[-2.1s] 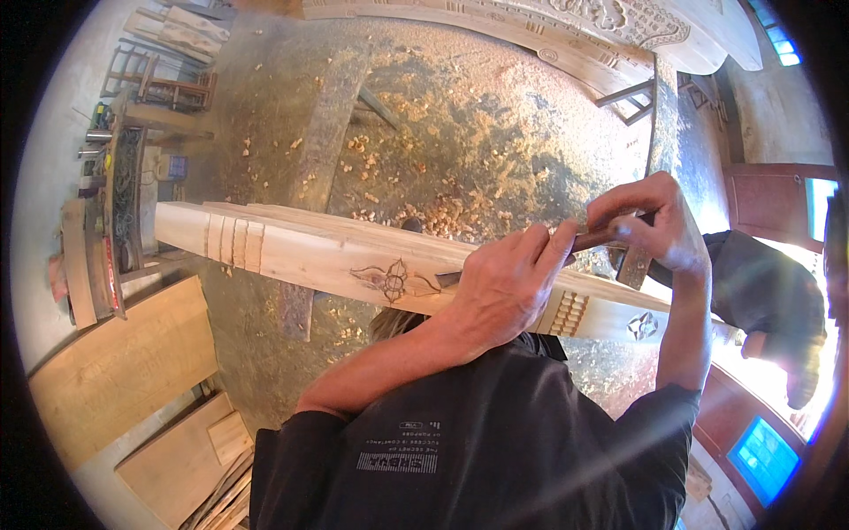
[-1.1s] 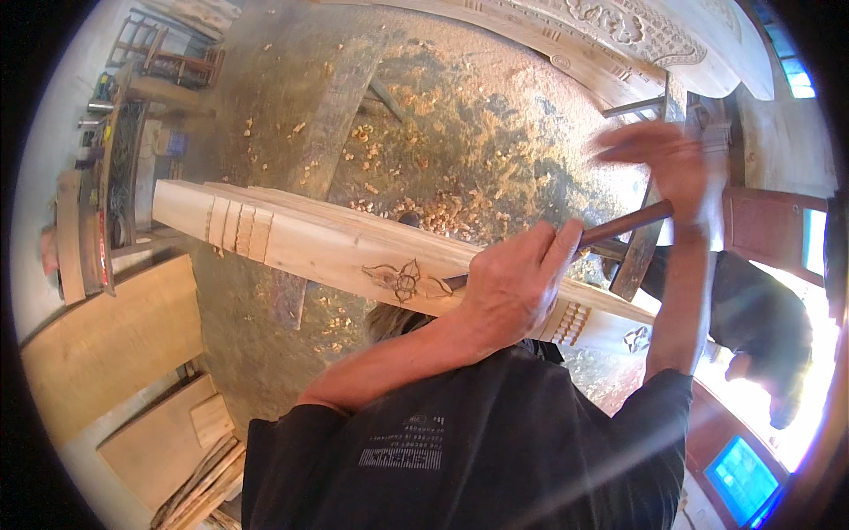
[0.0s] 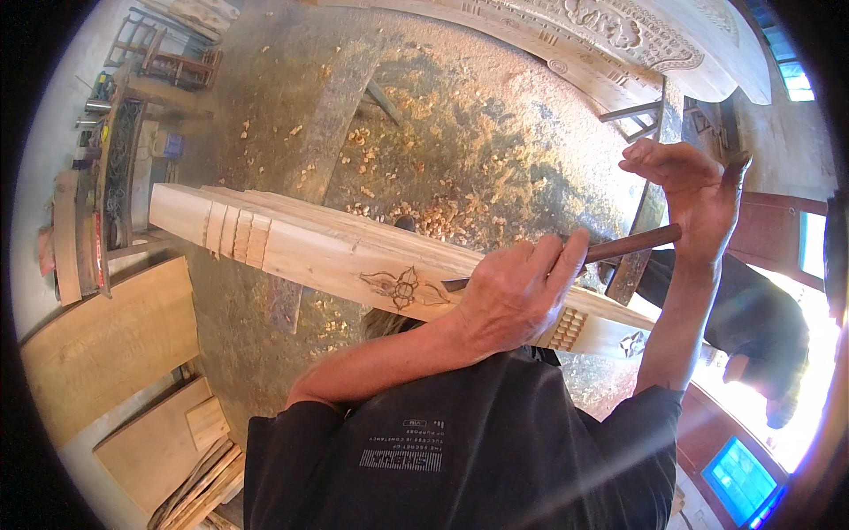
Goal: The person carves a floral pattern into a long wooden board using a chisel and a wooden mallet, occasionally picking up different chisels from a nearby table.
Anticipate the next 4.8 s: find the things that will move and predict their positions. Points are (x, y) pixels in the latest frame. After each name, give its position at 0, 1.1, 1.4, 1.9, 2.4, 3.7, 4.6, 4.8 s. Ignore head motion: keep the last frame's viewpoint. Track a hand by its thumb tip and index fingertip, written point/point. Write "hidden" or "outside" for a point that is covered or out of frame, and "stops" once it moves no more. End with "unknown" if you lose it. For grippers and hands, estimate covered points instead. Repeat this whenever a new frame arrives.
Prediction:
long wood-handled chisel: (562, 258) (559, 247) (558, 228) (525, 190) (486, 180) (522, 377) (555, 323) (555, 321)
left hand: (566, 271)/(580, 228) (543, 265)/(582, 218) (544, 250)/(579, 192) (518, 222)/(526, 148) (495, 208)/(482, 143) (499, 376)/(522, 357) (551, 341)/(588, 305) (552, 337)/(588, 303)
right hand: (749, 158)/(649, 157) (714, 87)/(596, 117) (716, 73)/(599, 97) (681, 11)/(572, 50) outside/(437, 5) (644, 304)/(611, 288) (610, 349)/(608, 321) (611, 342)/(609, 319)

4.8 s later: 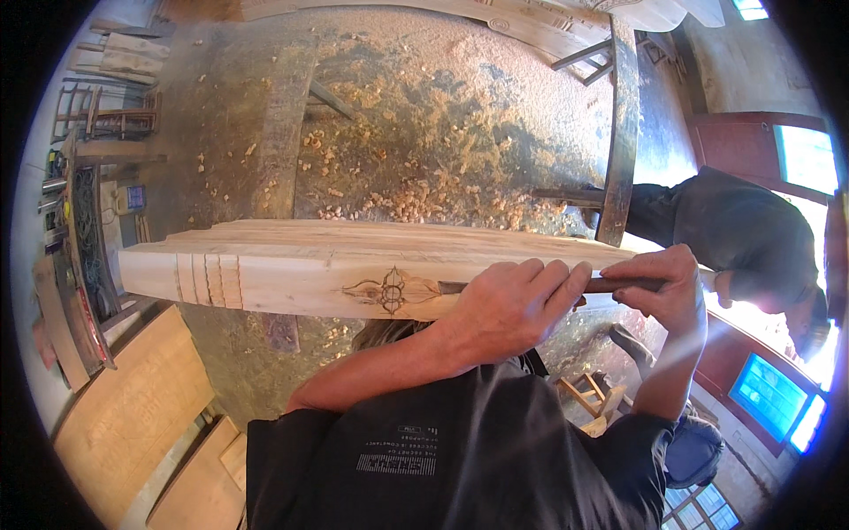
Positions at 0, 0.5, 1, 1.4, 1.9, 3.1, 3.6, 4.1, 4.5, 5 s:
long wood-handled chisel: (554, 286) (548, 270) (535, 247) (550, 272) (537, 253) (628, 173) (629, 176) (627, 179) (627, 181) (635, 178)
left hand: (555, 303)/(585, 262) (558, 287)/(576, 246) (540, 262)/(562, 221) (554, 292)/(586, 253) (553, 266)/(564, 232) (445, 381)/(455, 366) (395, 347)/(383, 327) (392, 331)/(379, 303) (402, 315)/(388, 284) (356, 344)/(340, 337)
right hand: (616, 297)/(609, 273) (611, 271)/(603, 252) (589, 232)/(578, 216) (612, 268)/(602, 253) (601, 239)/(587, 228) (618, 219)/(605, 235) (622, 224)/(608, 231) (619, 223)/(609, 227) (614, 221)/(605, 232) (620, 214)/(605, 234)

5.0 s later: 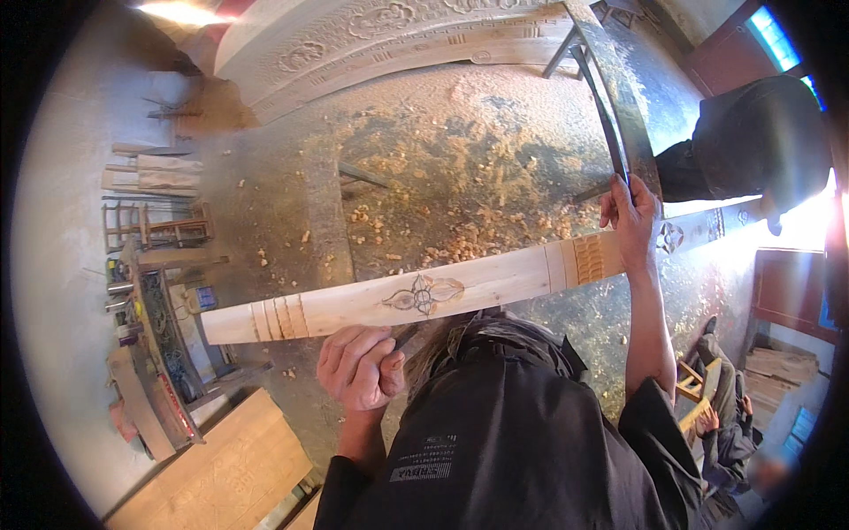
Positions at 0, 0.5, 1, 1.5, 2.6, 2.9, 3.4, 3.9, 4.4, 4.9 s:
long wood-handled chisel: (612, 135) (582, 138) (522, 289) (415, 372) (310, 277) (307, 278) (308, 280) (307, 279) (306, 277) (310, 272)
left hand: (398, 344)/(389, 345) (444, 393)/(424, 400) (428, 367)/(410, 356) (380, 342)/(391, 327) (154, 216)/(236, 219) (172, 218)/(258, 234) (174, 221)/(262, 237) (169, 237)/(254, 225) (107, 237)/(205, 201) (97, 249)/(191, 201)
right hand: (613, 173)/(611, 198) (594, 178)/(594, 199) (552, 341)/(547, 347) (447, 448)/(458, 405) (288, 289)/(292, 267) (287, 289)/(290, 273) (284, 288)/(290, 277) (272, 292)/(284, 270) (274, 286)/(293, 272) (269, 285)/(291, 264)

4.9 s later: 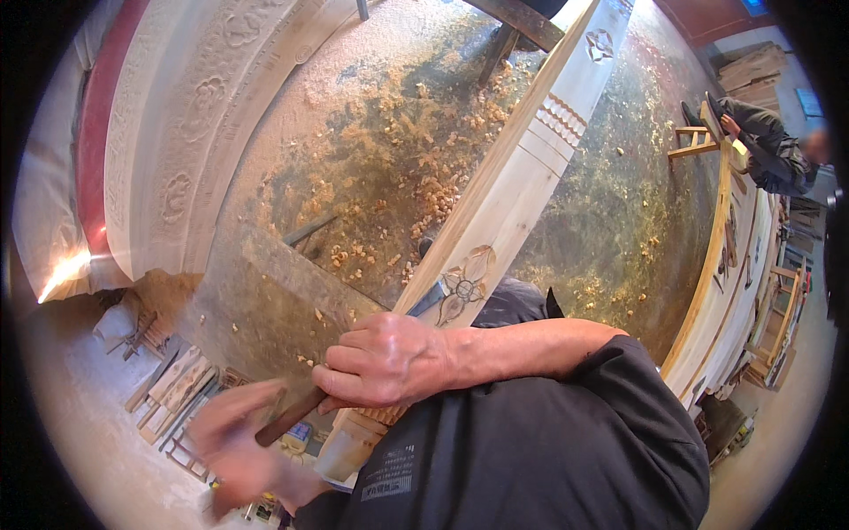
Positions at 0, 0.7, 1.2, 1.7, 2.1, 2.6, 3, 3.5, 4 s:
long wood-handled chisel: (353, 364) (356, 364) (353, 364) (345, 357) (347, 361) (372, 400) (353, 368) (355, 369) (358, 374)
left hand: (198, 529)/(210, 417) (197, 507)/(235, 414) (217, 507)/(264, 408) outside/(225, 402) (182, 525)/(192, 415) (230, 408)/(279, 341) (199, 475)/(274, 383) (219, 487)/(283, 388) (232, 527)/(275, 410)
right hand: (335, 408)/(333, 376) (335, 401)/(327, 377) (329, 407)/(338, 375) (319, 398)/(329, 366) (324, 399)/(322, 366) (360, 423)/(344, 402) (339, 396)/(329, 374) (336, 402)/(329, 378) (338, 410)/(327, 383)

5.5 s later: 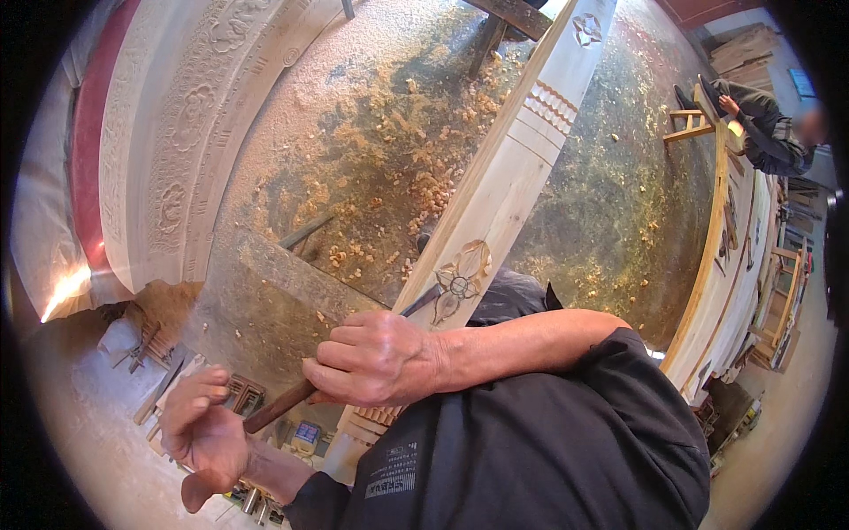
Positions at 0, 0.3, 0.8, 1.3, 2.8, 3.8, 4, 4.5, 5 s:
long wood-handled chisel: (345, 363) (346, 363) (368, 395) (343, 364) (336, 351) (521, 374) (538, 369) (555, 363) (500, 388)
left hand: (203, 513)/(206, 394) (189, 507)/(198, 399) (221, 476)/(259, 373) (187, 495)/(251, 397) (169, 488)/(200, 366) (460, 367)/(439, 301) (504, 368)/(500, 304) (483, 353)/(451, 281) (464, 398)/(475, 359)
right hand: (328, 394)/(321, 369) (326, 393)/(322, 368) (351, 429)/(341, 406) (321, 393)/(330, 373) (314, 387)/(328, 364) (499, 382)/(518, 341) (517, 376)/(541, 335) (535, 375)/(557, 335) (484, 389)/(505, 362)

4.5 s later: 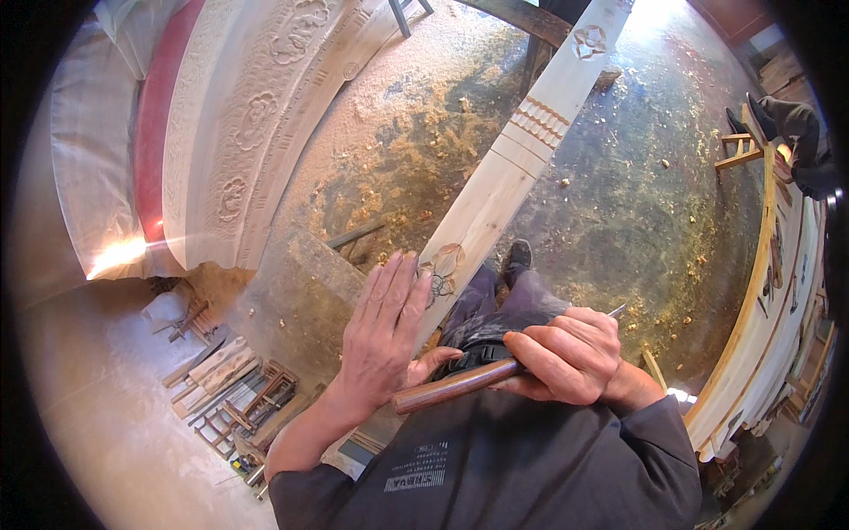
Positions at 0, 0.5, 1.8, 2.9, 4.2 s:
long wood-handled chisel: (513, 366) (458, 380) (393, 359) (324, 325) (303, 301)
left hand: (461, 349)/(433, 276) (437, 389)/(452, 354) (250, 314)/(306, 287) (181, 326)/(261, 293) (143, 289)/(227, 229)
right hand: (494, 375)/(516, 338) (447, 379)/(463, 354) (386, 363)/(368, 340) (310, 338)/(297, 314) (293, 309)/(292, 290)

